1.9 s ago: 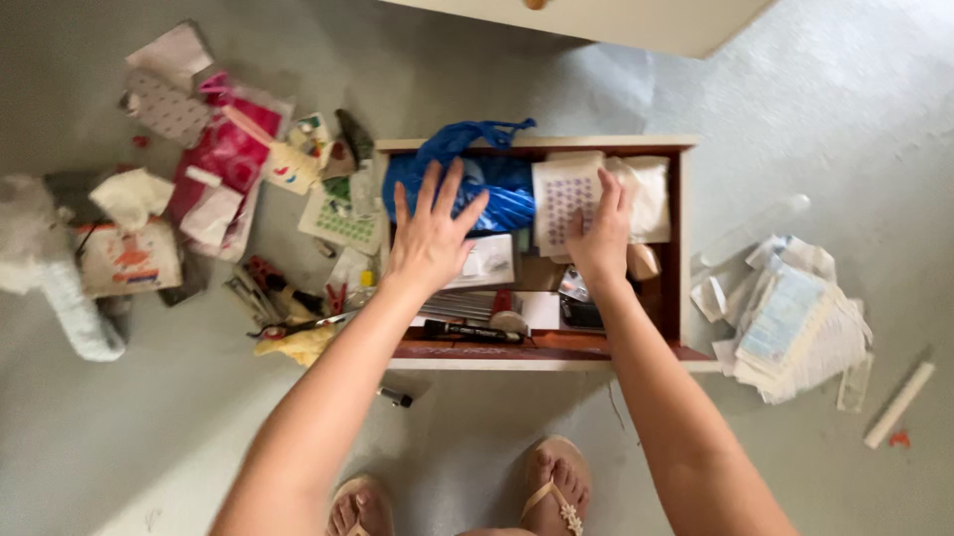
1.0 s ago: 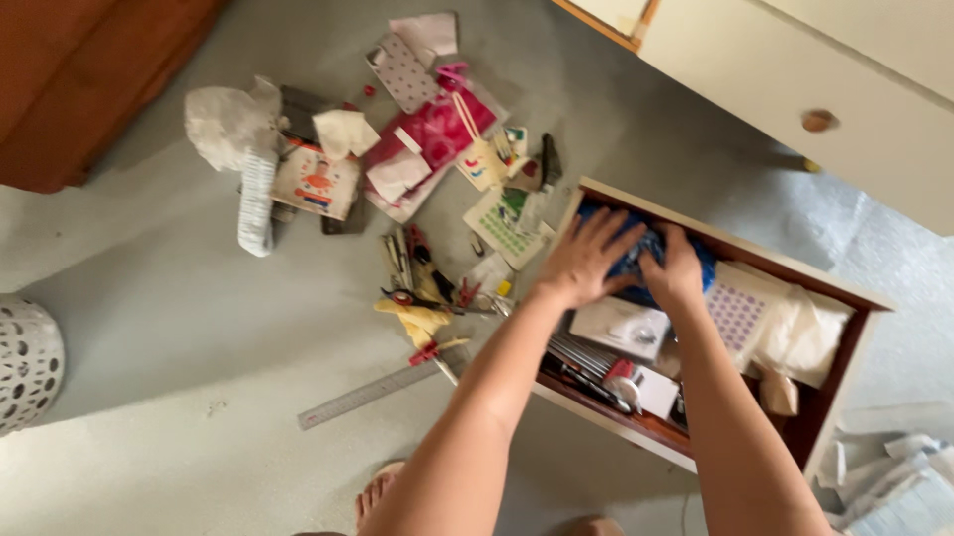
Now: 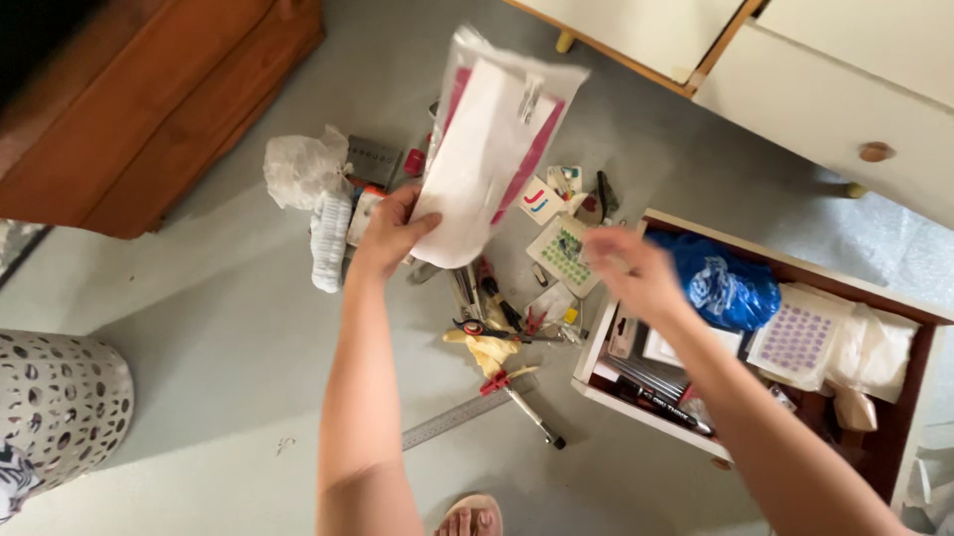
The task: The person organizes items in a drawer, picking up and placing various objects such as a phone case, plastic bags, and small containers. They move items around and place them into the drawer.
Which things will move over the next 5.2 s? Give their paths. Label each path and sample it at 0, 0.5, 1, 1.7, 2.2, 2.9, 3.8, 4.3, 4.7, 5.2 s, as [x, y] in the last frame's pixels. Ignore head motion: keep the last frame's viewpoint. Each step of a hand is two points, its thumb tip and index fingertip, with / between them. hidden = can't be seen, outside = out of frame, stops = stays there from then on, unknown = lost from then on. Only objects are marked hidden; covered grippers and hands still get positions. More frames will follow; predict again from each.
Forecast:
pink 2GO plastic mailer: [499, 141] [670, 186] [744, 232] [843, 276] [768, 234] [837, 241] outside [914, 265] [906, 238] [922, 220]
white window envelope: [474, 161] hidden hidden hidden [649, 275] [645, 230] [682, 235] [825, 386] [667, 278] [693, 281]
translucent gray phone case: hidden hidden hidden [495, 261] hidden hidden hidden [581, 260] stops
crumpled white tissue: [471, 232] [496, 249] [442, 302] [386, 358] stops
left hand: [441, 218]/[440, 189] [616, 319]/[615, 277] [583, 311]/[576, 240] [480, 254]/[478, 221] [674, 306]/[671, 259] [591, 201]/[592, 194] [599, 229]/[592, 205] [704, 416]/[741, 401] [623, 275]/[642, 247] [652, 281]/[662, 261]
right hand: [595, 266]/[590, 234] [651, 252]/[612, 249] [730, 266]/[701, 248] [837, 301]/[819, 279] [745, 257]/[717, 241] [813, 259]/[786, 236] [836, 261]/[810, 240] [853, 276]/[865, 266] [833, 269]/[845, 249] [800, 259]/[858, 243]

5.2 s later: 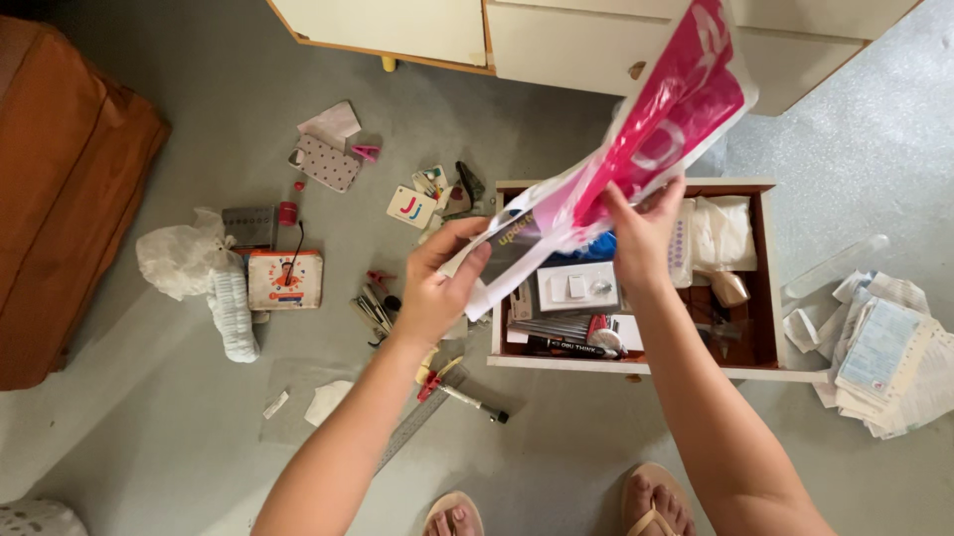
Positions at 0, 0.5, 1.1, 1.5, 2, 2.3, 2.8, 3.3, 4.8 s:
pink 2GO plastic mailer: [663, 122] [622, 169] [633, 181] [606, 171] [607, 182] [900, 260] [937, 369] stops
white window envelope: [529, 235] [540, 210] [541, 250] [495, 175] [510, 229] hidden hidden hidden [861, 386]
left hand: [486, 249]/[488, 228] [498, 264]/[502, 231] [488, 298]/[507, 263] [428, 205]/[441, 185] [508, 253]/[517, 235] [527, 271]/[533, 238] [416, 237]/[419, 233] [405, 307]/[350, 280] [508, 269]/[509, 253]
right hand: [612, 184]/[652, 154] [593, 198]/[587, 184] [585, 230]/[585, 193] [555, 222]/[554, 206] [534, 260]/[536, 245] [802, 321]/[804, 307] [739, 264]/[795, 206] [432, 330]/[426, 300] [641, 243]/[647, 239]

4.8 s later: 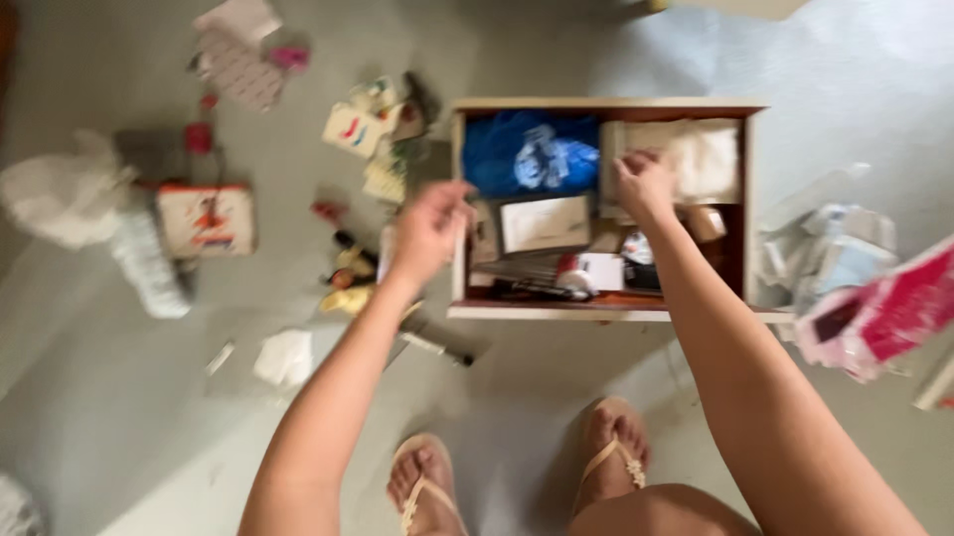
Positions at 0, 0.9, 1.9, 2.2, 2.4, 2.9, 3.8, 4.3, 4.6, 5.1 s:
translucent gray phone case: hidden [555, 183] [756, 222] [764, 222] [770, 223] [723, 204] [647, 256] [621, 214] [602, 166] [584, 77]
purple-dot sticker sheet: [640, 174] [640, 174] [637, 159] [662, 142] [674, 142] [660, 158] [674, 173] stops
flat beige box: [610, 167] [620, 150] stops
small black case: [641, 277] [641, 277] [641, 277] [641, 277] [641, 277] [641, 277] [641, 277] [641, 277] [631, 282] [571, 283]
left hand: [464, 214]/[465, 194] [508, 263]/[501, 236] [629, 226]/[655, 203] [639, 209]/[655, 188] [663, 199]/[684, 192] [645, 246]/[665, 218] [633, 247]/[653, 210] [594, 220]/[602, 190] [581, 177]/[573, 144] [556, 105]/[540, 62]
right hand: [618, 164]/[625, 158] [572, 192]/[573, 181] [780, 234]/[776, 217] [786, 237]/[782, 222] [788, 239]/[785, 223] [750, 211]/[736, 198] [796, 217]/[805, 198] [653, 271]/[653, 260] [645, 302]/[637, 260] [586, 290]/[577, 273]

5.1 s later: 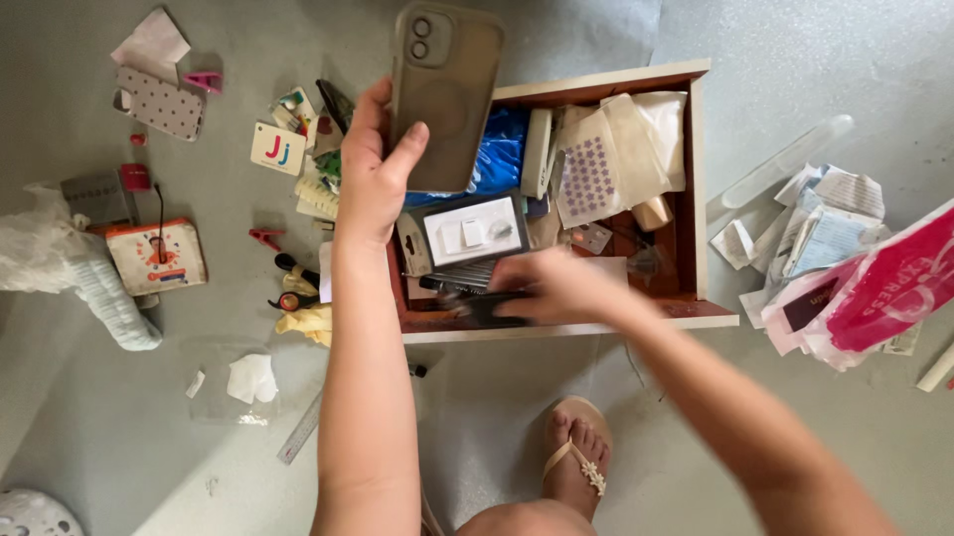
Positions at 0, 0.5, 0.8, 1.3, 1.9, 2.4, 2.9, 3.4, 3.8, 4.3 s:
translucent gray phone case: [443, 97] [549, 245] [559, 282] [617, 272] [582, 273] stops
purple-dot sticker sheet: [586, 176] [586, 176] [586, 176] [586, 176] [566, 170] [553, 170] [571, 171] hidden hidden hidden
white tissue packet: [644, 146] [644, 146] [644, 146] [644, 146] [615, 148] [601, 131] [659, 107] [557, 167] [577, 148] [572, 150]
flat beige box: [537, 152] [537, 152] [537, 152] [537, 152] [531, 136] [514, 141] [542, 165] [479, 148] [521, 162] [515, 159]
small black case: [489, 308] [450, 307] [431, 306] stops
left hand: [425, 129]/[405, 78] [535, 246]/[549, 206] [556, 276]/[577, 246] [583, 262]/[604, 240] [531, 172]/[507, 120] [519, 172]/[482, 126] [555, 202]/[525, 146] [493, 162]/[475, 149] [534, 184]/[508, 167] [467, 226]/[452, 176]
right hand: [507, 313]/[498, 294] [634, 273]/[629, 246] [647, 259]/[638, 249] [632, 263]/[630, 221] [572, 174]/[590, 122] [569, 161]/[578, 125] [657, 114]/[687, 99] [561, 168]/[596, 118] [566, 165]/[603, 105] [538, 173]/[558, 128]

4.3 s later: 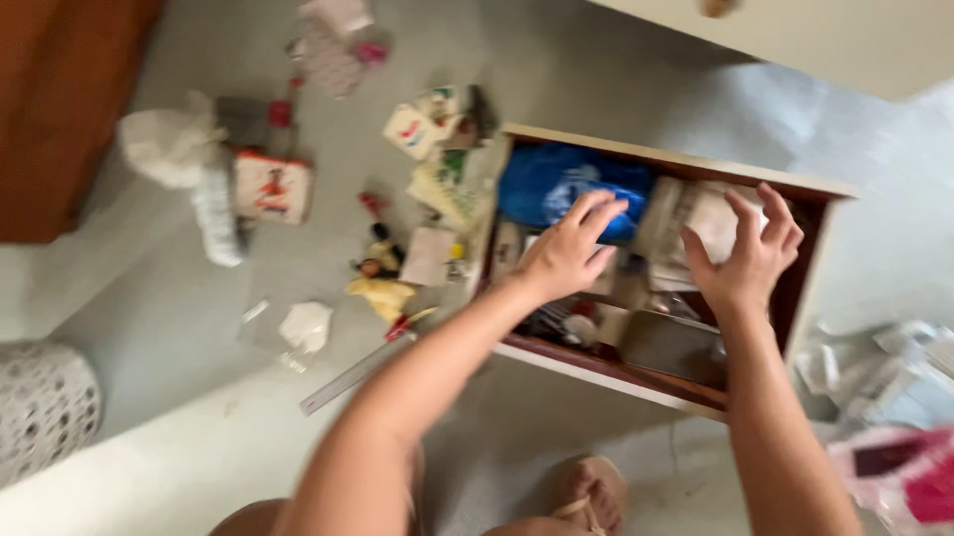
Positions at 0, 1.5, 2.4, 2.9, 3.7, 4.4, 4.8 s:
green-dot sticker sheet: [452, 194] [452, 194] [452, 194] [477, 169] [513, 177] [715, 225] [746, 236]
white tissue packet: [718, 226] [718, 226] [718, 226] [718, 226] [718, 226] [718, 226] [818, 228]
cream plastic hairbrush: [438, 197] [523, 168] [933, 407] stops
left hand: [609, 252]/[621, 202] [463, 186]/[473, 162] [410, 188]/[412, 182] [451, 183]/[445, 162] [482, 183]/[476, 144] [521, 205]/[519, 174] [431, 166]/[427, 153]
right hand: [687, 233]/[728, 201] [580, 212]/[579, 188] [769, 284]/[837, 250] [478, 200]/[506, 191] [539, 193]/[531, 160] [745, 229]/[787, 228] [827, 229]/[846, 230]

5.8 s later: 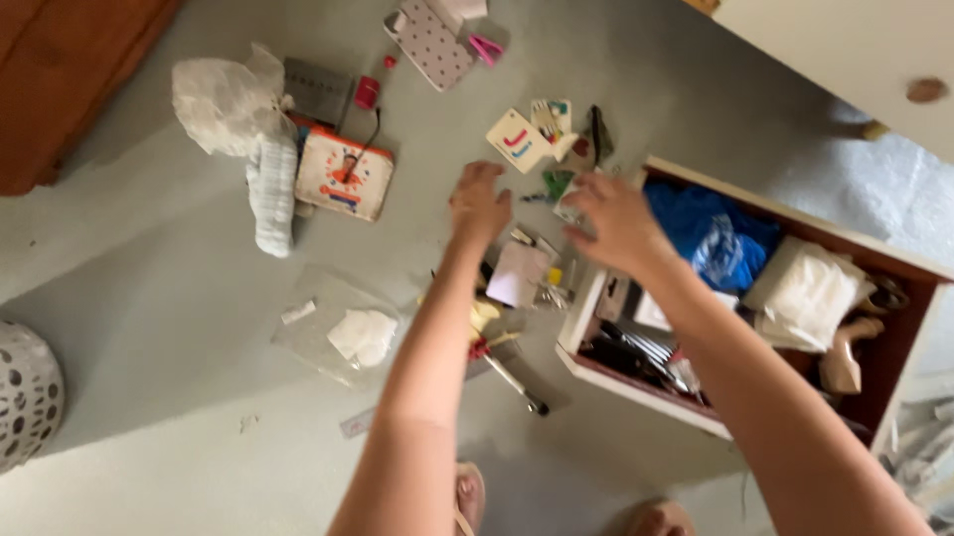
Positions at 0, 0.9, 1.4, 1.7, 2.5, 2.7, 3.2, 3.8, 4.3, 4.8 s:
Jj alphabet flash card: [517, 140] [566, 139] [512, 198] [504, 228] [468, 253] [459, 260] stops
small white and metal stapler: [523, 237] [523, 237] [523, 237] [537, 219] [579, 269] [595, 289] [606, 340] [688, 353] [653, 359] [665, 360]
left hand: [508, 195]/[501, 168] [574, 156]/[571, 105] [541, 186]/[537, 163] [528, 216]/[528, 200] [513, 255]/[524, 221] [564, 319]/[584, 272] [601, 390]/[644, 326] [691, 413]/[763, 340] [635, 355]/[646, 341] [628, 381]/[643, 360]
right hand: [569, 233]/[568, 203] [556, 240]/[564, 213] [553, 237]/[556, 213] [537, 226]/[550, 205] [575, 289]/[579, 252] [592, 302]/[600, 276] [598, 325]/[617, 286] [698, 350]/[679, 318] [680, 384]/[679, 361] [696, 375]/[694, 355]

